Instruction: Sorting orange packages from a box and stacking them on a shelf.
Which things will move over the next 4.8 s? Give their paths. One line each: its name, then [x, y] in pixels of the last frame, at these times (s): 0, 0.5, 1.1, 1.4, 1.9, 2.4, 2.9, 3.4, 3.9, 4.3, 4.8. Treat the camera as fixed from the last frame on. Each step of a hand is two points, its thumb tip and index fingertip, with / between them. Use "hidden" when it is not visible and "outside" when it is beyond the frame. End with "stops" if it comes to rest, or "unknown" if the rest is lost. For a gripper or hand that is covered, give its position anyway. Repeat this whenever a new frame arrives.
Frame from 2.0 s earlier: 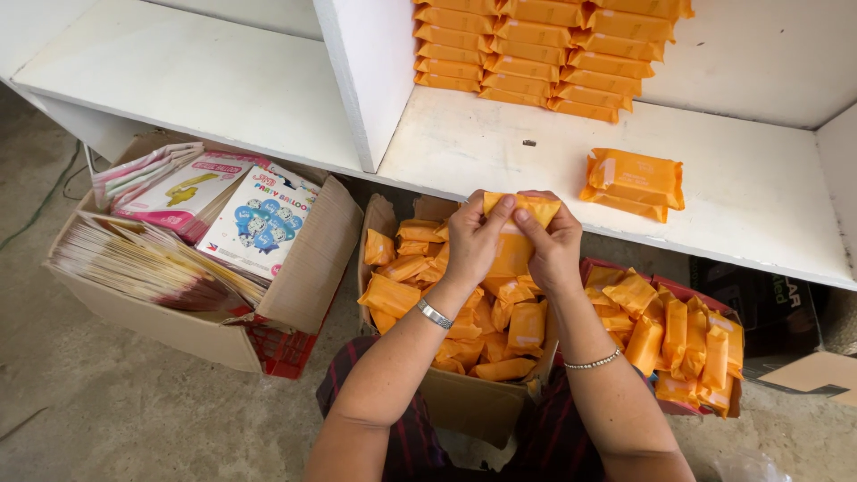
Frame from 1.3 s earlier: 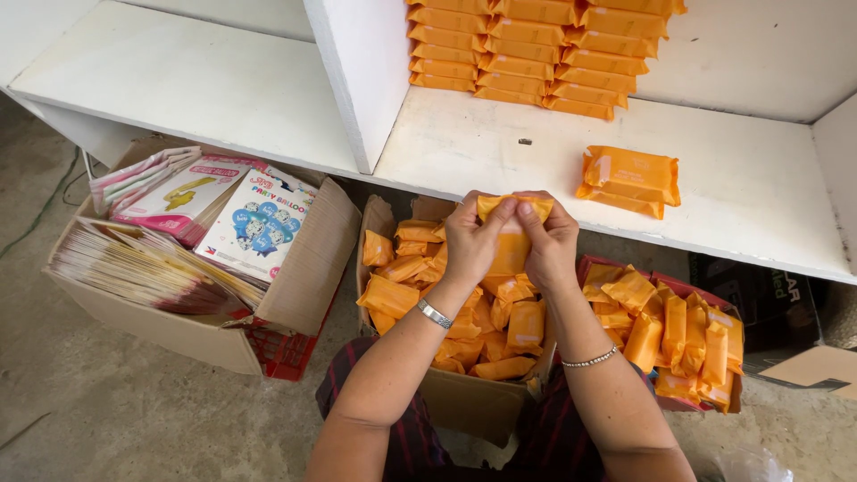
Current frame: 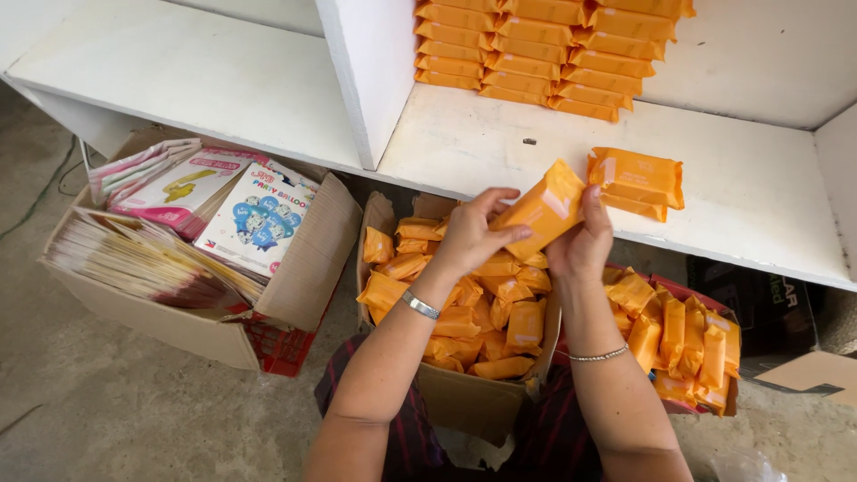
orange wipes package: [540, 212] [514, 214] [520, 220] [522, 227] [524, 224] [516, 223] [522, 220] [525, 226] [554, 213] [556, 212] [553, 205]
left hand: [531, 235]/[520, 199] [473, 181]/[477, 173] [476, 181]/[468, 193] [488, 181]/[483, 200] [494, 187]/[482, 209] [483, 175]/[471, 208] [484, 178]/[471, 209] [489, 190]/[479, 220] [565, 292]/[541, 259] [546, 228]/[527, 203] [537, 222]/[534, 191]
right hand: [600, 188]/[581, 174] [561, 191]/[550, 193] [585, 194]/[568, 206] [577, 188]/[563, 202] [578, 187]/[553, 199] [570, 192]/[556, 218] [578, 188]/[571, 211] [584, 192]/[557, 204] [604, 188]/[546, 178] [579, 195]/[554, 181] [573, 200]/[570, 174]

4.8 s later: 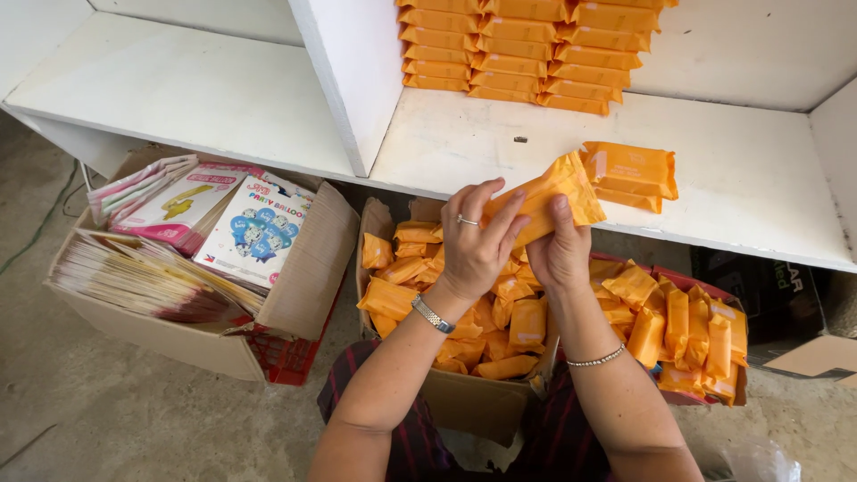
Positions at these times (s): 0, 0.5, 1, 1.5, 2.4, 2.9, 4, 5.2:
orange wipes package: [542, 202] [547, 202] [545, 204] [542, 208] [539, 213] [519, 213] [548, 203] [515, 216]
left hand: [527, 220]/[521, 189] [519, 215]/[522, 196] [517, 213]/[513, 198] [522, 216]/[513, 207] [529, 235]/[533, 220] [518, 227]/[520, 220] [505, 210]/[489, 193] [458, 182]/[462, 198]
right hand: [563, 196]/[560, 171] [558, 199]/[568, 171] [550, 205]/[564, 175] [583, 207]/[561, 180] [588, 198]/[559, 191] [558, 206]/[562, 202] [614, 193]/[614, 191] [579, 190]/[568, 196]

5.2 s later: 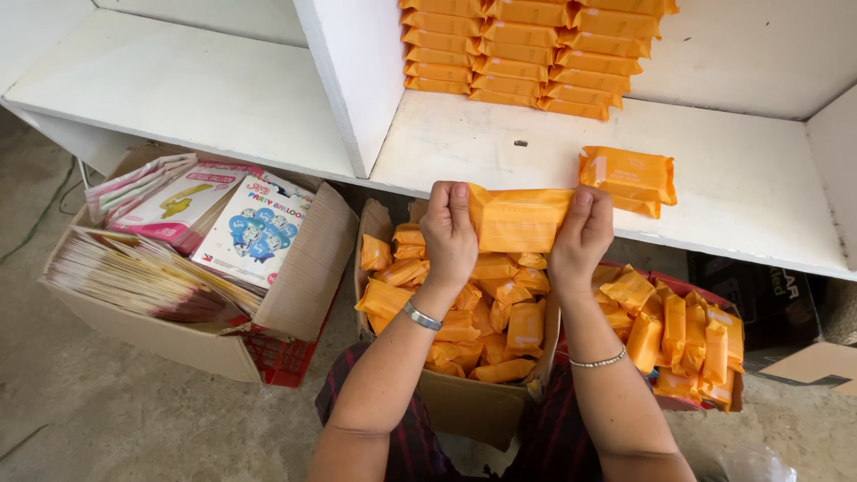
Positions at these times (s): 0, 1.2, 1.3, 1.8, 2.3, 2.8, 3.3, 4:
orange wipes package: [518, 218] [521, 222] [514, 222] [504, 308] [499, 362] [504, 360] [509, 342] [509, 325]
left hand: [462, 184]/[465, 199] [523, 245]/[505, 160] [514, 242]/[502, 165] [473, 306]/[469, 291] [455, 330]/[463, 346] [454, 326]/[460, 339] [498, 359]/[469, 313] [465, 333]/[472, 327]
right hand: [581, 193]/[570, 199] [532, 212]/[512, 203] [520, 224]/[503, 218] [551, 306]/[544, 305] [545, 333]/[539, 337] [547, 327]/[543, 332] [573, 334]/[559, 340] [555, 331]/[554, 328]

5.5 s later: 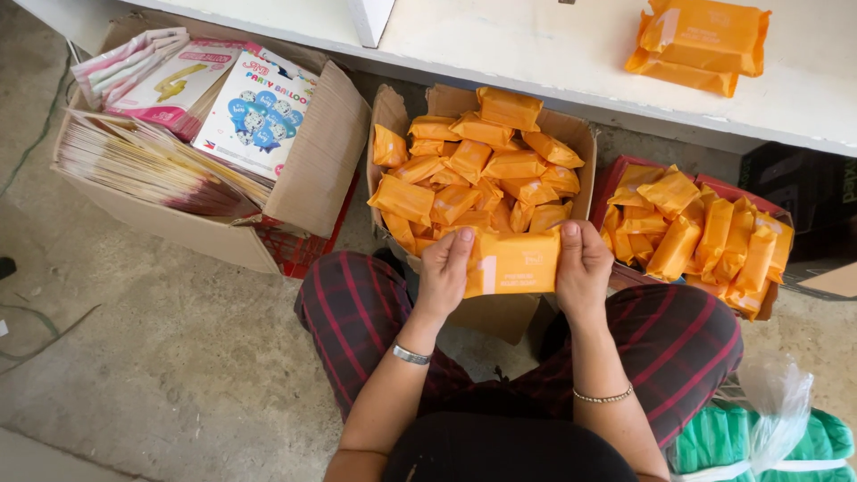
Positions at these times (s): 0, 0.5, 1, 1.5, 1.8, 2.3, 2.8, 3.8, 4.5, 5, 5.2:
orange wipes package: [514, 262] [518, 256] [526, 235] [525, 228] [531, 181] [536, 73] [532, 42] [531, 55] stops
orange wipes package: hidden hidden hidden hidden hidden hidden hidden hidden [476, 202] [498, 185] [503, 187]
left hand: [467, 233]/[471, 258] [470, 228]/[465, 252] [479, 193]/[476, 218] [471, 189]/[475, 215] [475, 144]/[486, 172] [487, 81]/[479, 62] [482, 53]/[474, 34] [460, 223]/[462, 217] [482, 201]/[460, 191] [457, 168]/[462, 172] [459, 169]/[464, 167]
right hand: [569, 224]/[553, 234] [580, 225]/[572, 227] [591, 194]/[584, 206] [590, 188]/[579, 199] [608, 149]/[590, 159] [597, 79]/[599, 77] [585, 51]/[595, 54] [485, 234]/[489, 226] [516, 187]/[520, 176] [541, 181]/[542, 176] [550, 178]/[558, 173]

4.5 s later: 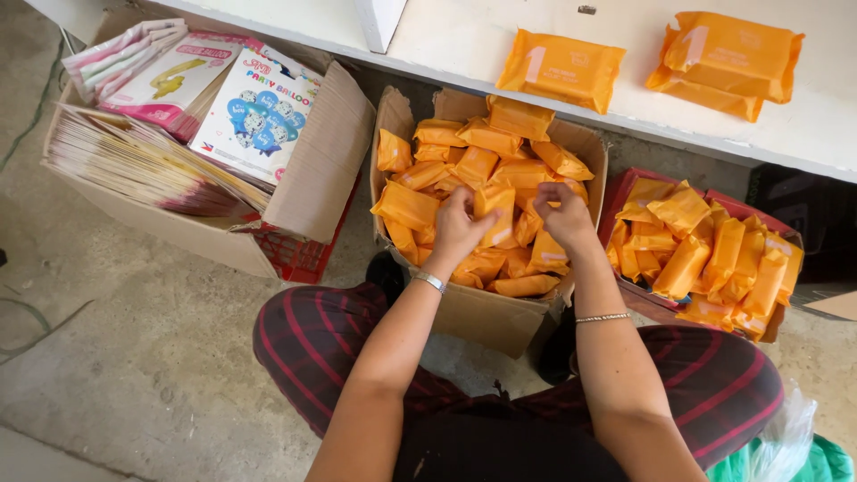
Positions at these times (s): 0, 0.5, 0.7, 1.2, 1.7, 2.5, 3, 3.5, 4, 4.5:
orange wipes package: [494, 214] [519, 199] [527, 205] [563, 223] [560, 228] [554, 264] [543, 275] [527, 269] [537, 273] [543, 280]
left hand: [501, 213]/[478, 202] [478, 181]/[482, 185] [483, 186]/[487, 182] [493, 200]/[493, 199] [498, 202]/[495, 204] [494, 213]/[492, 230] [512, 248]/[498, 257] [483, 230]/[477, 250] [494, 235]/[489, 249] [504, 253]/[496, 260]
right hand: [537, 200]/[540, 188] [564, 197]/[565, 191] [576, 196]/[584, 190] [635, 200]/[636, 198] [640, 197]/[633, 203] [640, 232]/[626, 235] [604, 245]/[594, 251] [592, 246]/[580, 258] [606, 244]/[594, 253] [596, 241]/[579, 255]

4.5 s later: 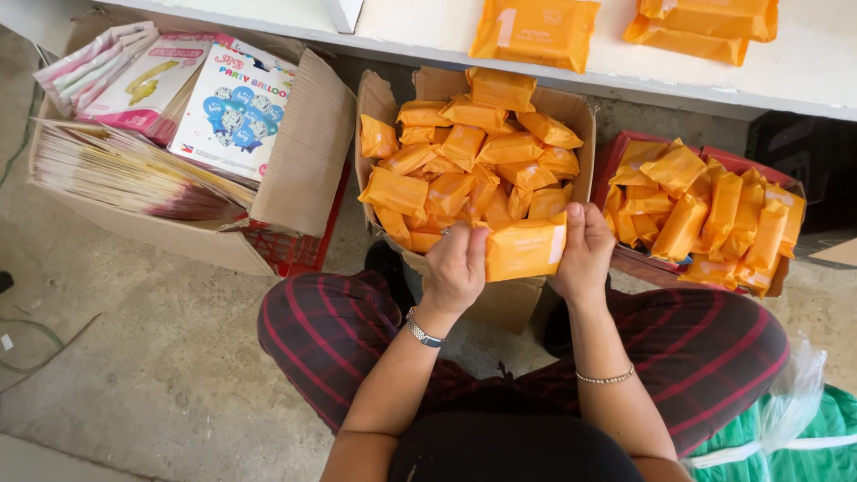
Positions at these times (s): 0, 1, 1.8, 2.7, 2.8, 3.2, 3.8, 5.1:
orange wipes package: [524, 249] [519, 244] [521, 247] [523, 257] [516, 259] [498, 258] [510, 266] [512, 257]
left hand: [480, 225]/[475, 234] [469, 213]/[465, 233] [462, 211]/[469, 235] [476, 222]/[481, 212] [488, 251]/[493, 208] [505, 226]/[492, 219] [494, 219]/[490, 238] [499, 225]/[503, 225]
right hand: [575, 207]/[560, 222] [583, 210]/[574, 219] [595, 210]/[572, 217] [549, 218]/[543, 215] [533, 227]/[514, 231] [558, 210]/[531, 213] [549, 220]/[542, 236] [532, 227]/[531, 220]

